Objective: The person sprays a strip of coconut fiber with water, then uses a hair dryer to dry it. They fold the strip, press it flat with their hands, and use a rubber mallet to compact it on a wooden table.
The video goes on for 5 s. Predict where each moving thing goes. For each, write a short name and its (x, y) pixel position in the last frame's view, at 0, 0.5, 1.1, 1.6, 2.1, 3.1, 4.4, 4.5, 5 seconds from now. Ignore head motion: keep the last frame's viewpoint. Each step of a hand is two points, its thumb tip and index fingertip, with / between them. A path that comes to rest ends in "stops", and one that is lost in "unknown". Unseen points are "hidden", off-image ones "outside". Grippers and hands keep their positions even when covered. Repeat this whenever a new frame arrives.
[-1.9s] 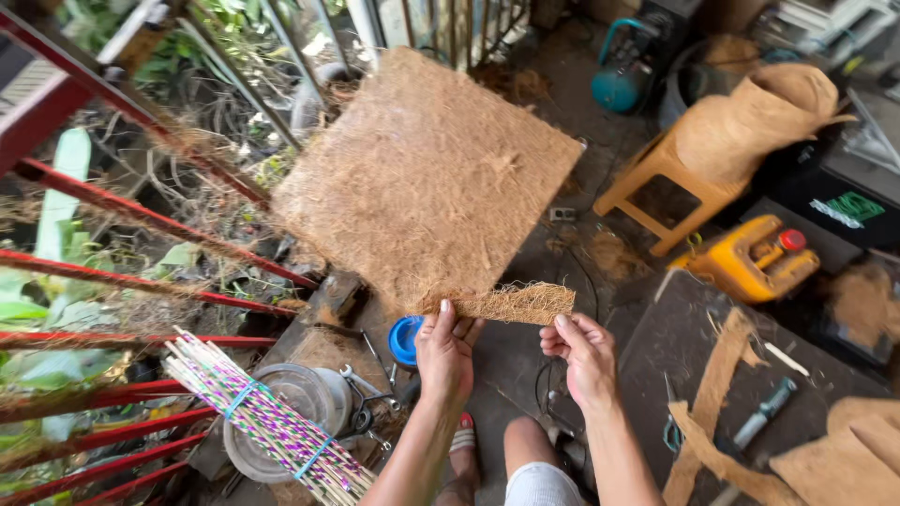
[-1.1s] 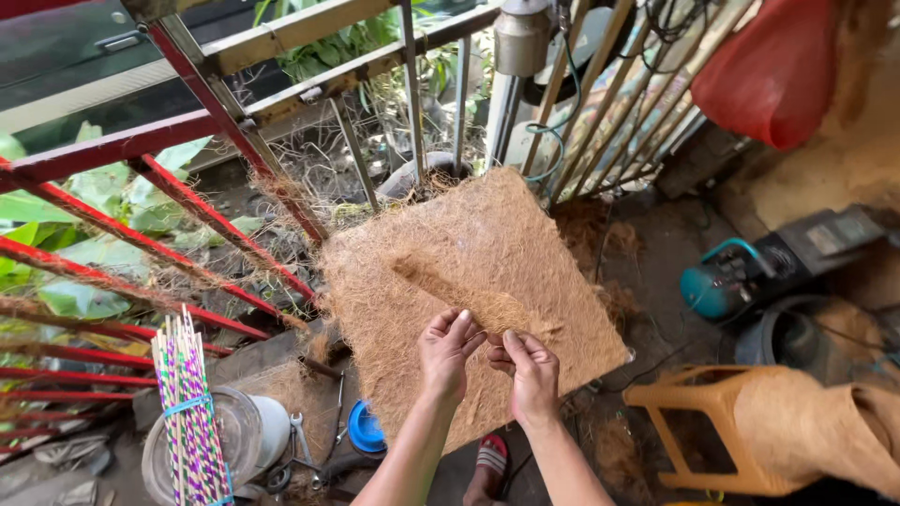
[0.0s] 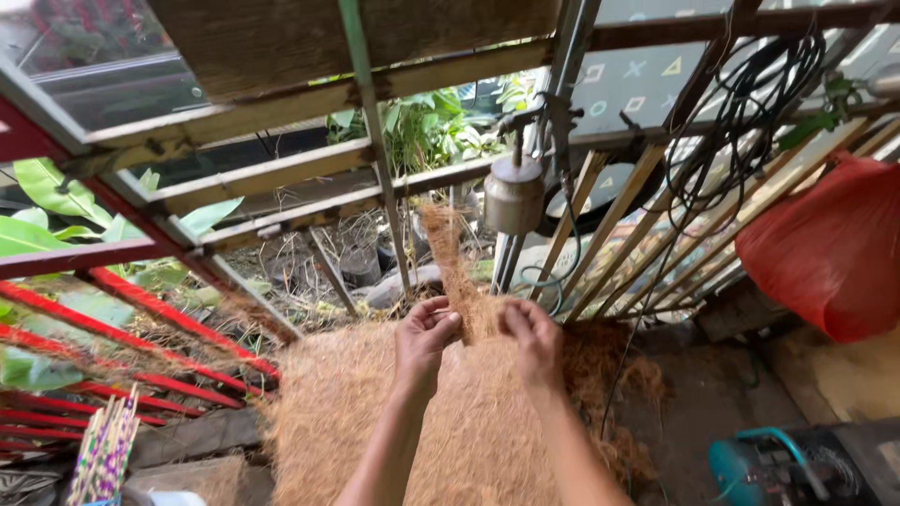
short coconut fiber strip: (453, 271) (484, 179) (470, 178) (448, 162) (444, 186) (382, 211) stops
metal spray gun: (520, 180) (523, 177) (548, 166) (538, 277) (519, 304) (469, 279) (471, 249) (468, 250) (433, 286)
left hand: (458, 316)/(447, 299) (488, 221)/(477, 208) (473, 216)/(462, 206) (456, 202)/(447, 189) (444, 240)/(439, 220) (357, 239)/(358, 224) (350, 234)/(346, 218) stops
right hand: (511, 310)/(505, 306) (543, 154)/(567, 139) (562, 134)/(576, 137) (553, 259)/(546, 250) (530, 300)/(535, 288) (467, 281)/(479, 263) (468, 249)/(484, 233) (467, 247)/(481, 232) (425, 303)/(435, 278)

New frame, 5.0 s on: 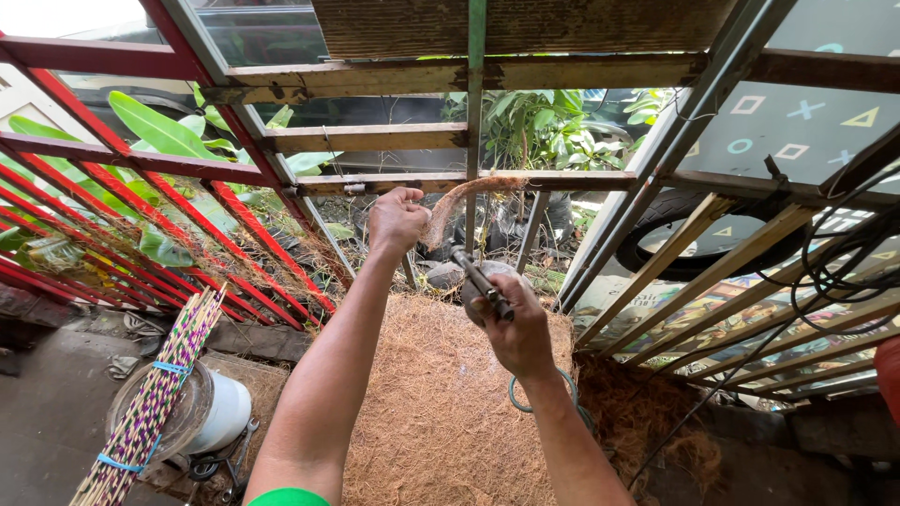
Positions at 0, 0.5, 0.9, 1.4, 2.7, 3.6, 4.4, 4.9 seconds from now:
short coconut fiber strip: (457, 194) (464, 206) (473, 244) (483, 244) (506, 281) (235, 501) outside outside
metal spray gun: (485, 290) (510, 305) (548, 304) (621, 211) (622, 208) hidden hidden hidden
left hand: (423, 218)/(426, 201) (430, 228)/(440, 214) (419, 248)/(432, 251) (467, 288)/(469, 267) (520, 332)/(511, 312) outside outside outside
right hand: (471, 304)/(489, 282) (502, 306)/(522, 285) (562, 291)/(566, 292) (670, 182)/(658, 192) (566, 307)/(568, 286) (300, 486)/(306, 454) outside outside

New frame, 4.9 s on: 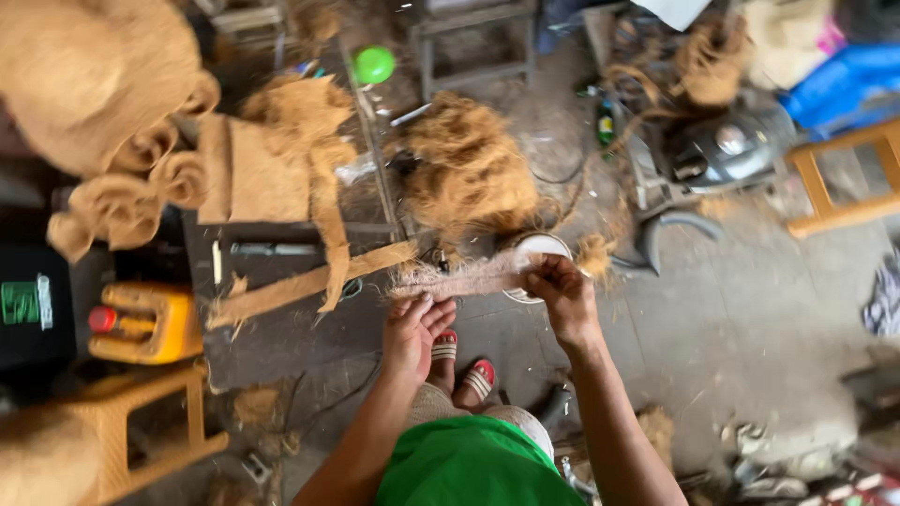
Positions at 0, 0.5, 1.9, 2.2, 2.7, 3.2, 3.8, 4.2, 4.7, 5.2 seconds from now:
short coconut fiber strip: (467, 277) (368, 233) (358, 315) (358, 317) (356, 309) (358, 308) (350, 310) (342, 313) (344, 316) (357, 322)
black hair dryer: hidden hidden (409, 305) (409, 305) (444, 298) (452, 299) (409, 279) (374, 277) (386, 276) (380, 283)
left hand: (432, 294)/(425, 298) (359, 269)/(361, 268) (360, 324)/(361, 328) (367, 318)/(363, 326) (365, 315)/(366, 318) (365, 315)/(366, 318) (357, 315)/(357, 317) (351, 317)/(348, 319) (352, 320)/(343, 326) (370, 324)/(364, 323)
right hand: (526, 277)/(531, 264) (407, 190)/(403, 173) (381, 284)/(376, 280) (399, 299)/(386, 296) (451, 274)/(445, 281) (453, 275)/(451, 283) (425, 272)/(425, 268) (392, 272)/(380, 266) (402, 272)/(382, 267) (403, 276)/(394, 268)

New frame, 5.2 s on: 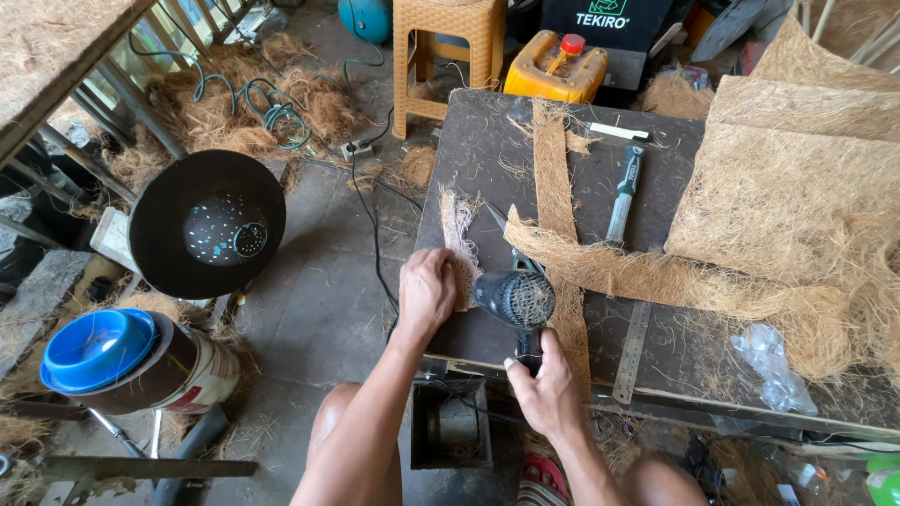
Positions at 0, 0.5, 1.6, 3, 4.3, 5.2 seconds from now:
short coconut fiber strip: (457, 246) (466, 254) (466, 256) (480, 266) stops
black hair dryer: (516, 298) (518, 301) (512, 301) (514, 265) (516, 255) (516, 256)
left hand: (444, 265)/(451, 259) (457, 300)/(464, 268) (461, 307)/(456, 262) (474, 316)/(472, 287) stops
right hand: (511, 357)/(531, 346) (517, 361)/(530, 356) (516, 360)/(529, 350) (513, 320)/(522, 311) (513, 307)/(519, 302) (516, 310)/(521, 301)

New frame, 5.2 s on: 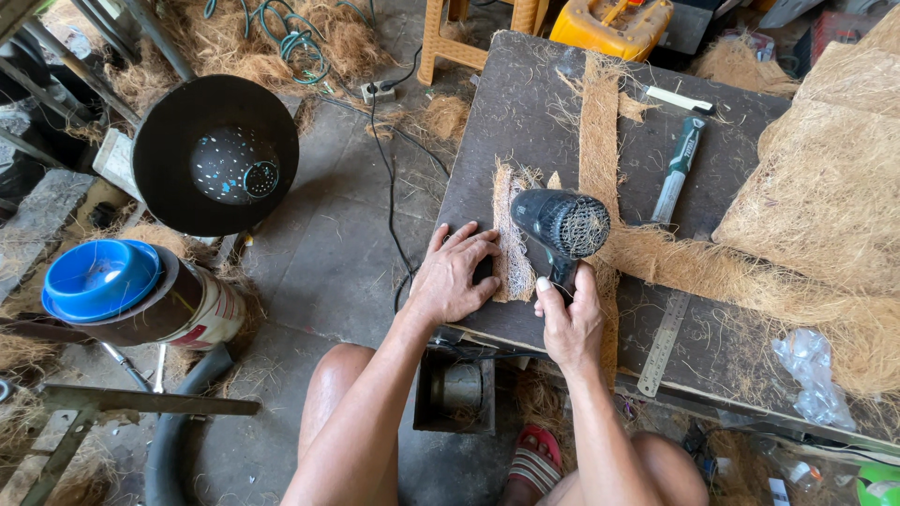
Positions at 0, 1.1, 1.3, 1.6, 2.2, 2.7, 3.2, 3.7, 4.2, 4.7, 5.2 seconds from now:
black hair dryer: (560, 224) (549, 265) (544, 278) (545, 290) (551, 265) (541, 211) (563, 208) (571, 211) (568, 214) stops
left hand: (497, 285)/(498, 256) (497, 283)/(497, 254) (492, 283)/(499, 255) (493, 282)/(499, 255) (498, 285)/(498, 255) (497, 283)/(498, 252) (481, 275)/(493, 249) (484, 268)/(485, 240) (487, 270)/(491, 244) stops
right hand: (547, 282)/(552, 273) (545, 326)/(552, 313) (541, 340)/(553, 330) (543, 353)/(554, 340) (551, 322)/(556, 312) (533, 268)/(543, 256) (546, 269)/(559, 255) (552, 282)/(561, 260) (546, 287)/(559, 259) stops

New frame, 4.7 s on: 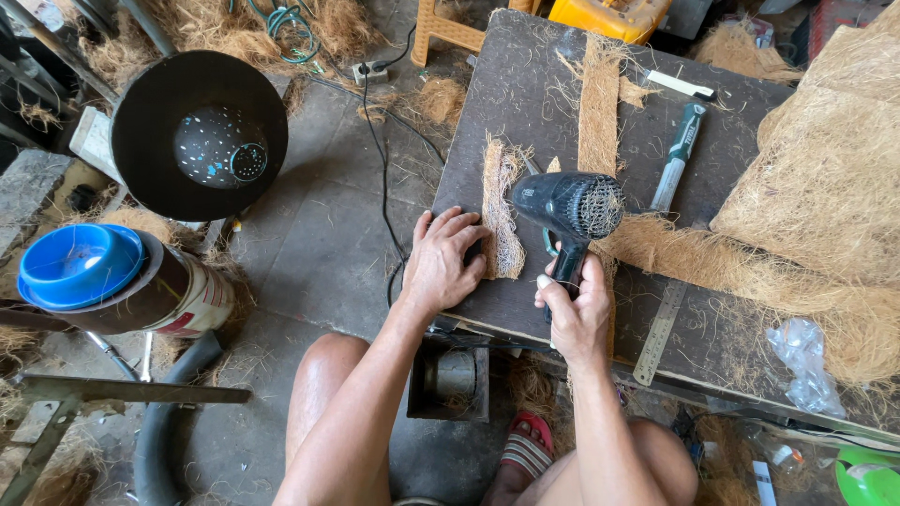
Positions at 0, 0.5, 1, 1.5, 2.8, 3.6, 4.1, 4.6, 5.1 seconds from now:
black hair dryer: (568, 204) (565, 206) (553, 217) (550, 231) (550, 241) (531, 234) stops
left hand: (483, 260)/(489, 234) (483, 260)/(489, 234) (483, 256)/(489, 229) (479, 254)/(488, 231) (482, 251)/(487, 231) (482, 251)/(485, 230) (482, 252)/(487, 230) (482, 241)/(484, 221) (481, 241)/(484, 222)
right hand: (543, 279)/(556, 253) (541, 279)/(553, 254) (536, 294)/(547, 264) (540, 308)/(547, 299) (542, 318)/(547, 307) (520, 310)/(529, 290) (515, 307)/(532, 283) (525, 316)/(537, 296) (522, 313)/(536, 289)

